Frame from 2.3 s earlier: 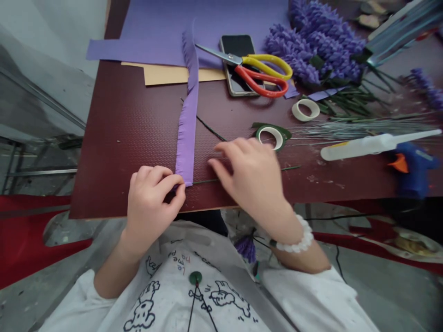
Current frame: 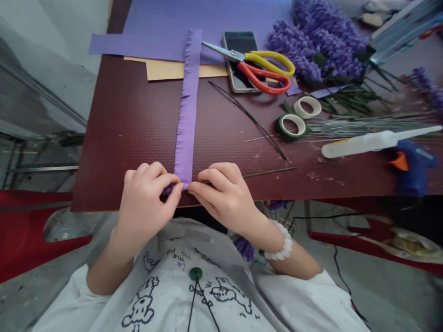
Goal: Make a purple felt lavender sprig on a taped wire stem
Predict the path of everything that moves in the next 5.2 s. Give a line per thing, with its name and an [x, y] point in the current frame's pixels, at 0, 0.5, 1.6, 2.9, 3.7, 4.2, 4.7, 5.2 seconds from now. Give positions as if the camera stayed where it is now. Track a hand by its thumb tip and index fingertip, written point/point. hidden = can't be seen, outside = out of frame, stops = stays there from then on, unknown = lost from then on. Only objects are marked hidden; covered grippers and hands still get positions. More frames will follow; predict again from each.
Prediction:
fringed purple felt strip: [188, 111] [188, 108] [186, 110] [186, 106] [173, 119] [176, 121] [172, 122] [172, 121]
green taped wire stem: [246, 175] [245, 175] [242, 174] [238, 171] [240, 171] [238, 188] [231, 172] [227, 170]
left hand: [180, 183]/[179, 186] [178, 187]/[181, 185] [172, 185]/[176, 183] [176, 176]/[178, 176] [172, 183]/[175, 186] [165, 197]/[170, 191] [167, 190]/[167, 187] [165, 186]/[168, 181]
right hand: [193, 191]/[190, 191] [188, 181]/[189, 187] [188, 179]/[185, 182] [187, 176]/[186, 179] [187, 188]/[185, 188] [179, 188]/[180, 194] [180, 191]/[179, 189] [176, 178]/[175, 181]

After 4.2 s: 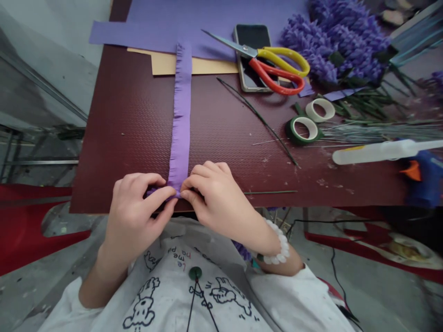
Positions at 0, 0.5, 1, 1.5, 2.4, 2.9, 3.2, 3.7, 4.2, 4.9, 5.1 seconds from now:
green taped wire stem: [246, 193] [239, 177] [235, 173] stops
left hand: [168, 199]/[173, 194] [170, 192]/[170, 190] [168, 188]/[172, 183] [170, 189]/[170, 181] [167, 184]/[171, 176] [150, 188]/[158, 184] [126, 180]/[132, 183] [149, 180]/[144, 175] [130, 179]/[124, 164] [101, 187]/[94, 149] [109, 181]/[121, 187]
right hand: [183, 191]/[184, 196] [184, 194]/[183, 191] [180, 180]/[179, 183] [180, 182]/[180, 184] [178, 185]/[178, 184] [181, 179]/[179, 183] stops

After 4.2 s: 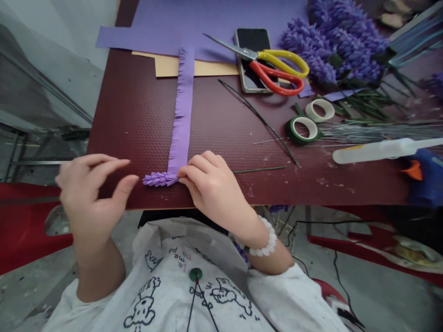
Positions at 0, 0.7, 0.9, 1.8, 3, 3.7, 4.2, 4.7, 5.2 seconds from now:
left hand: [134, 175]/[128, 161] [106, 183]/[100, 145] [114, 177]/[125, 182] unknown
right hand: [183, 176]/[180, 181] [182, 176]/[180, 180] [181, 174]/[181, 179] [181, 174]/[180, 178] [181, 177]/[180, 182] [181, 182]/[179, 182] [176, 178]/[177, 183] [180, 185]/[180, 182] [178, 174]/[180, 178]

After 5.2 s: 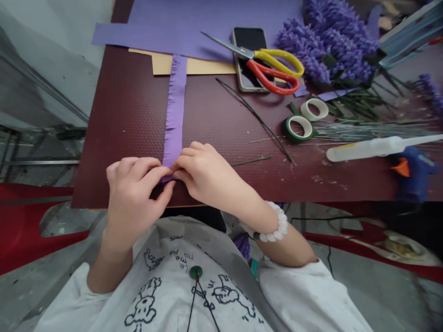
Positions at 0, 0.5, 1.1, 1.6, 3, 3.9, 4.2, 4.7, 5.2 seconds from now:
fringed purple felt strip: [175, 118] [175, 130] [175, 129] [174, 126] [175, 123] [175, 119] [175, 119] [175, 116] [175, 114]
green taped wire stem: [233, 165] [240, 181] [235, 180] [233, 180] [234, 174] [238, 170] [238, 168] [244, 168] hidden
left hand: [168, 181]/[169, 174] [165, 192]/[167, 190] [165, 187]/[167, 182] [164, 183]/[165, 180] [162, 177]/[167, 172] [165, 173]/[167, 169] [167, 172]/[167, 165] [166, 166]/[167, 162] [164, 168]/[169, 165]
right hand: [176, 173]/[177, 177] [184, 188]/[175, 185] [173, 183]/[174, 186] [175, 185]/[174, 185] [174, 173]/[173, 175] [174, 170]/[173, 172] [171, 166]/[174, 170] [173, 166]/[176, 168] [176, 159]/[174, 166]

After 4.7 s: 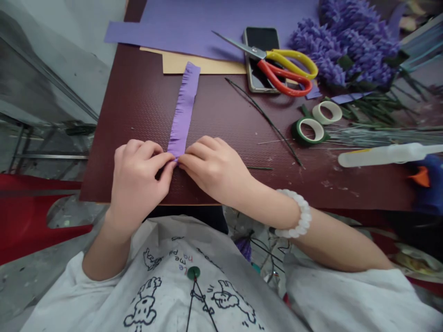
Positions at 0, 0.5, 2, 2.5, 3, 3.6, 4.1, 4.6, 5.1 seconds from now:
fringed purple felt strip: [183, 113] [183, 112] [183, 134] stops
green taped wire stem: [251, 169] hidden [221, 183] [221, 183] [209, 182] [194, 183] stops
left hand: [172, 163]/[173, 160] [170, 165]/[175, 162] [172, 183]/[177, 183] stops

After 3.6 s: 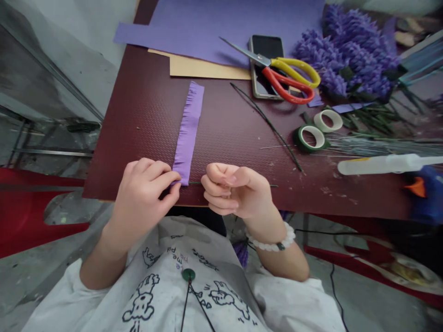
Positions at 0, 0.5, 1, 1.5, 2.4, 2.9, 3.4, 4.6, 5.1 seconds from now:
green taped wire stem: [197, 184] [198, 183] [199, 183] [198, 183] [198, 183] [198, 183] [198, 183] [252, 184] [205, 177]
left hand: [176, 181]/[179, 181] [176, 181]/[179, 181] [175, 182]/[179, 181] [175, 182]/[179, 180] [175, 182]/[179, 180] [175, 182]/[179, 180] [176, 181]/[178, 180] [175, 181]/[180, 177] [177, 175]/[179, 171]
right hand: [226, 185]/[233, 186] [233, 186]/[234, 181] [221, 182]/[225, 184] [211, 182]/[217, 182] [210, 181]/[215, 181] [207, 182]/[210, 182] [209, 182]/[211, 180] [185, 178]/[185, 180] [207, 161]/[200, 166]

